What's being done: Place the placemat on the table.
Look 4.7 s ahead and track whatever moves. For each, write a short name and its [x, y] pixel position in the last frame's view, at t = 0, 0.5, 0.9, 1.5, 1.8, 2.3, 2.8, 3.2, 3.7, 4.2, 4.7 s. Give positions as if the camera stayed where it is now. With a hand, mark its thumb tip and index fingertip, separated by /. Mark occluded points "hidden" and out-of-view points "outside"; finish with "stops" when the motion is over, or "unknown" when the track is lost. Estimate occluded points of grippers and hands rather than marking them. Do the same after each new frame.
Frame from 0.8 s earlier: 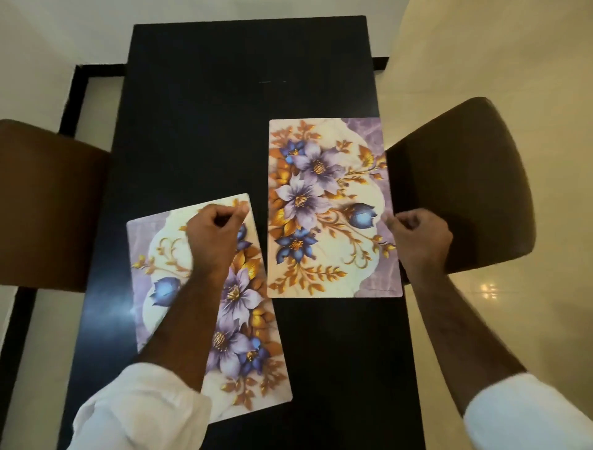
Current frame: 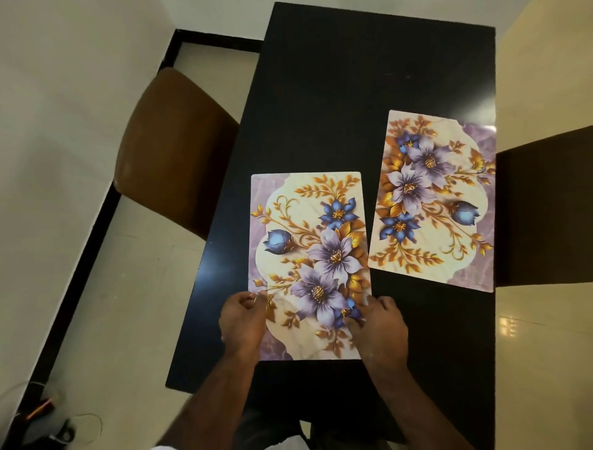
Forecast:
purple and cream floral placemat: [310, 262] [308, 264] [302, 259] [303, 223] [294, 165] [280, 166] [279, 164] [280, 167] stops
left hand: [264, 291]/[255, 295] [271, 292]/[257, 293] [265, 290]/[250, 292] [230, 255]/[230, 251] [223, 180]/[222, 177] [229, 175]/[226, 173] [227, 175]/[222, 175] [228, 178]/[222, 177] stops
right hand: [346, 320]/[365, 302] [340, 302]/[376, 300] [338, 286]/[350, 294] [352, 268]/[350, 251] [348, 203]/[354, 200] [327, 193]/[331, 191] [327, 194]/[332, 195] [325, 199]/[331, 202] stops

